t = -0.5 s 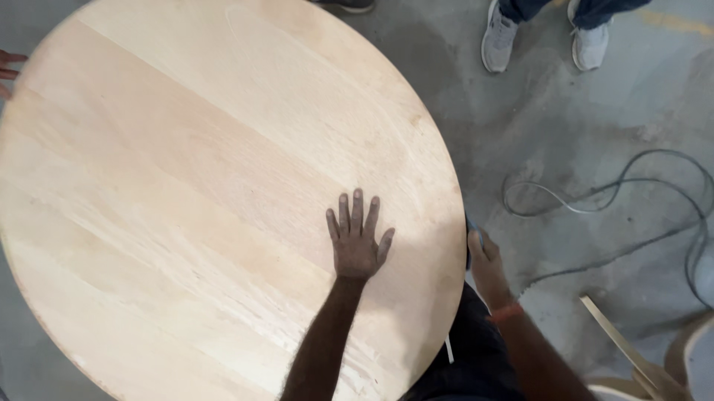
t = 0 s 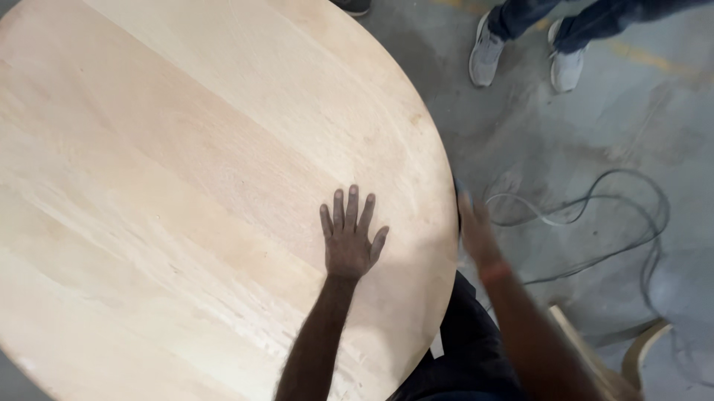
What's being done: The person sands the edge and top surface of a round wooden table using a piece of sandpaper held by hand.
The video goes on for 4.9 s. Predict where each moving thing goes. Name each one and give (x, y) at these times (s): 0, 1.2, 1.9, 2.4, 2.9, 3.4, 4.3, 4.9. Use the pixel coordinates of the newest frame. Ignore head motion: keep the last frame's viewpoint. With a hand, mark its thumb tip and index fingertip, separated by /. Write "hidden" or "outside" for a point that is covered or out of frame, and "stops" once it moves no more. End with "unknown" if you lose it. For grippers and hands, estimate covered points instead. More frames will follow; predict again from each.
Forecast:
blue and black sandpaper pad: (459, 206) (384, 50) (348, 25) (344, 30) (346, 29) (358, 41) (403, 64) outside
left hand: (386, 226)/(369, 193) (339, 68)/(308, 37) (340, 69)/(310, 38) (340, 67)/(309, 38) (339, 68)/(309, 36) (339, 64)/(309, 32) (341, 71)/(310, 37) (342, 70)/(311, 39)
right hand: (460, 194)/(445, 194) (388, 51)/(370, 48) (349, 19)/(336, 33) (349, 23)/(340, 37) (350, 19)/(337, 34) (352, 9)/(338, 41) (378, 34)/(363, 52) outside

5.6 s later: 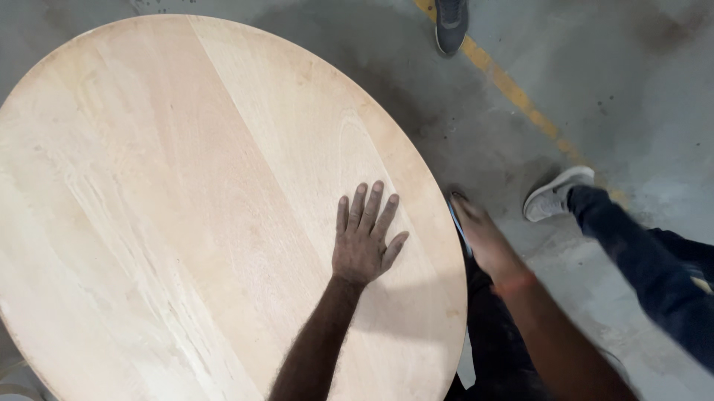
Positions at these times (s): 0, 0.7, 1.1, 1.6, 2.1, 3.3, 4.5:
blue and black sandpaper pad: (459, 224) (377, 108) (457, 267) (370, 113) (376, 116) (450, 282) (421, 392)
left hand: (406, 234)/(394, 194) (402, 231)/(389, 194) (407, 232)/(394, 195) (402, 231)/(389, 195) (400, 233)/(387, 198) (396, 233)/(382, 196) outside/(347, 377)
right hand: (450, 197)/(434, 199) (364, 93)/(361, 108) (452, 250)/(437, 257) (365, 96)/(358, 108) (369, 103)/(360, 117) (441, 278)/(439, 262) (428, 385)/(412, 371)

